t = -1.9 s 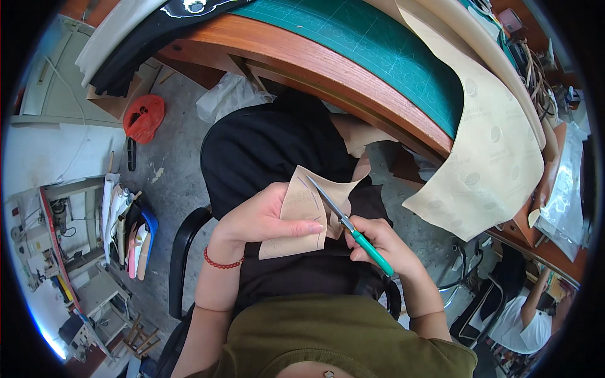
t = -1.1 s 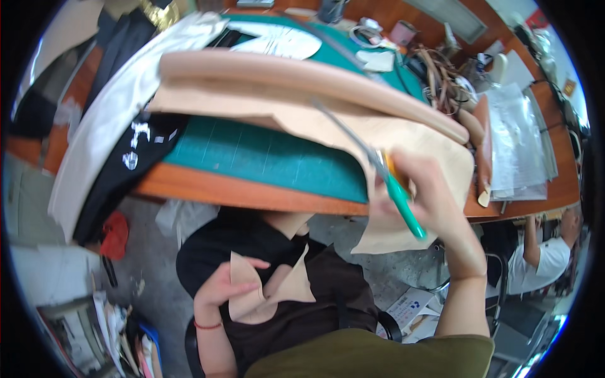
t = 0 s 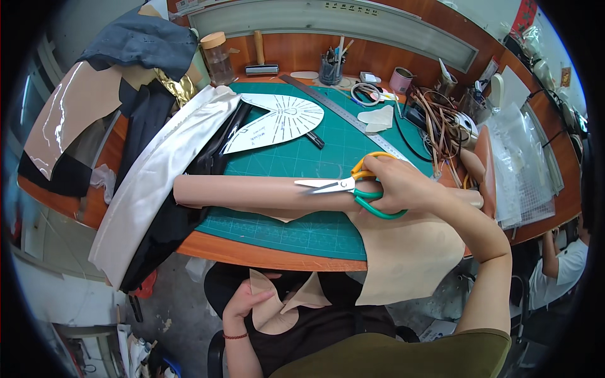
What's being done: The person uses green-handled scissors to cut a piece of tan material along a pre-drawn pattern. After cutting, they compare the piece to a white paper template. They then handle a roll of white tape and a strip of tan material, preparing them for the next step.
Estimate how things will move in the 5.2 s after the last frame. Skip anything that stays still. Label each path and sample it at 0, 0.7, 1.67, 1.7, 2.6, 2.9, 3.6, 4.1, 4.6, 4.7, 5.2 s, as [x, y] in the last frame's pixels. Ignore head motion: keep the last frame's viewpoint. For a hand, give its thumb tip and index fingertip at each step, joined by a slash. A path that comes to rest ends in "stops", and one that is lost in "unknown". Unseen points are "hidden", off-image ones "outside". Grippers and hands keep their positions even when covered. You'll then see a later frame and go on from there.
green and yellow scissors: [354, 185] [498, 117] [385, 172] [381, 173] [393, 173] stops
tan V-shaped leather piece: [274, 312] [260, 315] [279, 213] [279, 213] [303, 218] [333, 255] stops
roll of tan leather: [317, 195] [472, 78] [449, 159] stops
white paper template: [285, 117] [285, 117] [285, 117] [285, 117] [287, 77] [361, 225] [329, 226] [327, 225] [327, 225] [326, 226] [323, 221]
left hand: [273, 294]/[276, 279] [246, 310]/[259, 313] [323, 306]/[329, 276] [337, 323]/[345, 290] [329, 233]/[302, 201] [276, 226]/[297, 213] [293, 246]/[289, 218] [287, 251]/[286, 217] [288, 252]/[285, 217] [287, 252]/[285, 218] [292, 243]/[285, 215]
right hand: [367, 203]/[369, 173] [501, 124]/[510, 114] [402, 175]/[404, 155] [397, 176]/[399, 157] [330, 61]/[324, 57] [358, 173]/[344, 161] [356, 218]/[338, 199] [362, 217]/[338, 197] [361, 218]/[336, 196] [361, 217]/[337, 197] [354, 210]/[337, 191]

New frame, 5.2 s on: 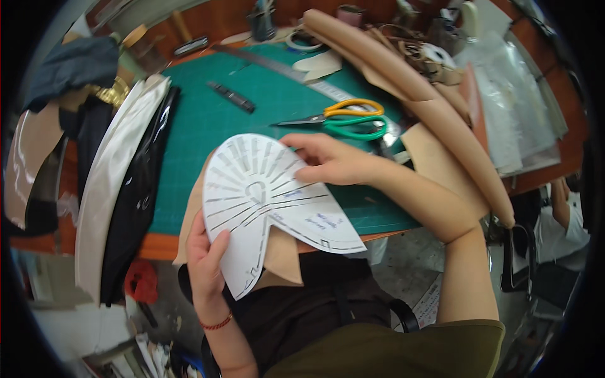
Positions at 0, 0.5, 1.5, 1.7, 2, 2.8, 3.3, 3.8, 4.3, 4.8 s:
white paper template: [260, 198] [241, 178] [242, 174] stops
left hand: [226, 232]/[217, 200] [206, 224]/[204, 204] [210, 226]/[208, 202] [208, 227]/[206, 201] [206, 228]/[202, 203] [206, 229]/[200, 202] [211, 231]/[195, 198] stops
right hand: [296, 178]/[271, 159] [292, 170]/[274, 155] [298, 165]/[279, 139] [302, 164]/[278, 137] [314, 165]/[277, 141] [305, 165]/[280, 140] [305, 164]/[283, 142] [305, 163]/[283, 140] [304, 163]/[283, 141] [303, 163]/[284, 146]

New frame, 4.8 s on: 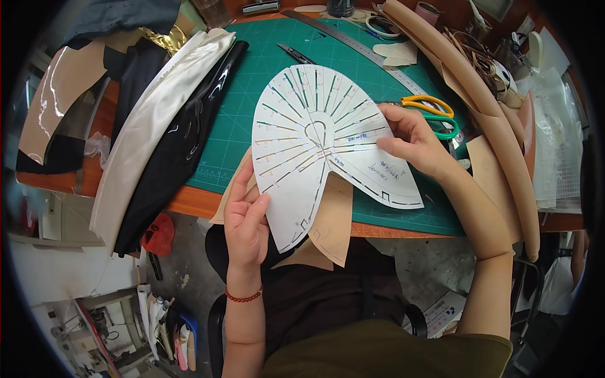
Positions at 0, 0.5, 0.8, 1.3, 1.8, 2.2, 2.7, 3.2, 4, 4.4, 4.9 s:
white paper template: [320, 142] [320, 143] [320, 142] [319, 142] [320, 142] [320, 142] [318, 143] [322, 145] [308, 107] [312, 95] [312, 99]
right hand: [380, 145]/[362, 124] [380, 146]/[360, 122] [382, 147]/[361, 120] [378, 145]/[361, 121] [379, 144]/[361, 123] [379, 144]/[361, 122] [389, 149]/[358, 122] [384, 146]/[362, 122] [375, 125]/[366, 98] [378, 120]/[371, 92] [380, 135]/[369, 103]

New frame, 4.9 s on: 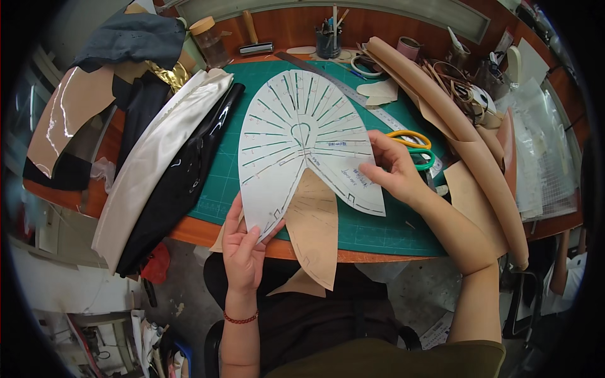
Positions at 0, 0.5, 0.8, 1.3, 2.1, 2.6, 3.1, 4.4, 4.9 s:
roll of tan leather: [461, 130] [461, 130] [461, 130] [461, 130] [465, 137] [472, 147] [460, 154] [501, 100] [501, 100]
white paper template: [302, 142] [281, 147] [279, 142] [273, 155] [297, 158] [299, 157] [279, 158] [203, 92] [211, 94]
tangle of leather strips and cords: [452, 87] [452, 87] [452, 87] [452, 87] [452, 87] [452, 87] [452, 87] [448, 103] [439, 98]
left hand: [260, 227]/[243, 190] [254, 229]/[238, 196] [264, 222]/[254, 197] [255, 217]/[249, 191] [270, 222]/[268, 200] [270, 223]/[266, 198] [261, 223]/[257, 197] [190, 144]/[187, 135] [275, 258]/[268, 225]
right hand: [363, 171]/[352, 143] [355, 170]/[343, 152] [350, 162]/[339, 144] [343, 173]/[328, 149] [469, 151]/[467, 133] [490, 157]/[494, 148] [469, 188]/[482, 163] [462, 104]/[465, 101] [462, 72]/[465, 69]

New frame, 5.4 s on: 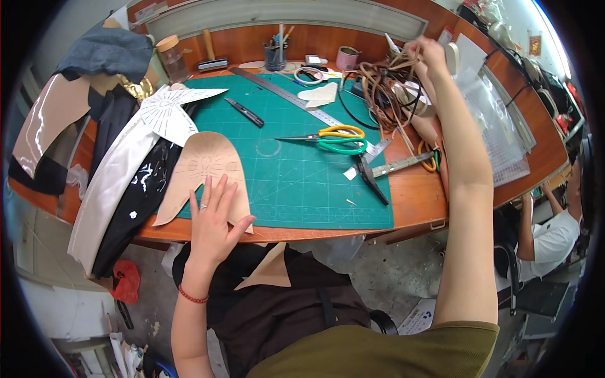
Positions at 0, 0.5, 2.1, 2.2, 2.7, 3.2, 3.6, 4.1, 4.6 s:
roll of tan leather: [428, 87] [428, 87] [428, 87] [428, 87] [428, 87] [444, 109] [445, 125] [461, 166] [461, 166]
long tan leather strip: [402, 64] [331, 141] [386, 232] [386, 230] [378, 231] stops
tangle of leather strips and cords: [386, 93] [392, 96] [332, 101] stops
white thread spool: [416, 95] [416, 95] [420, 94] [415, 93] [396, 97] [391, 74] stops
folded tan leather sheet: [425, 129] [425, 129] [425, 129] [425, 129] [425, 129] [425, 129] [425, 129] [432, 83] [475, 101]
reddish-brown leather piece: [435, 125] [435, 125] [435, 125] [435, 125] [435, 125] [435, 125] [435, 125] [440, 124] [479, 163]
left hand: [246, 221]/[228, 189] [293, 251]/[260, 204] [258, 232]/[257, 223] [257, 233]/[257, 223] [258, 229]/[255, 221] stops
right hand: [411, 38]/[408, 41] [293, 229]/[290, 220] [419, 91]/[417, 77] [435, 84]/[429, 75] [391, 126]/[390, 90] [444, 116]/[447, 90] [439, 126]/[440, 100] [467, 87]/[469, 81] [498, 105]/[498, 95]

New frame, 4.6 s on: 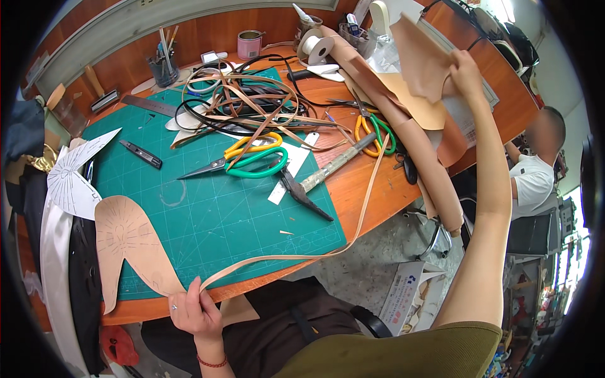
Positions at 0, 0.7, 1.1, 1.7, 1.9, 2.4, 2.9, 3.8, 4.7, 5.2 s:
long tan leather strip: [335, 253] [330, 254] [333, 254] [330, 261] [316, 257] [334, 254] [335, 258] [344, 252] [361, 246] [289, 301]
folded tan leather sheet: [423, 61] [370, 71] [384, 67] [368, 76] stops
wooden desk drawer: hidden hidden hidden hidden [264, 276] [249, 294] [228, 297] [240, 298] [227, 288] hidden
white tape roll: hidden hidden hidden hidden hidden [149, 309] [149, 309] [161, 316] [282, 311] [352, 234]
right hand: [451, 62]/[451, 52] [382, 75]/[370, 54] [357, 83]/[346, 73] [329, 320]/[316, 312] [290, 284]/[275, 264] [299, 285]/[287, 280] [268, 332]/[268, 331] [178, 320]/[172, 314] [282, 316]/[269, 297] [368, 239]/[355, 224]

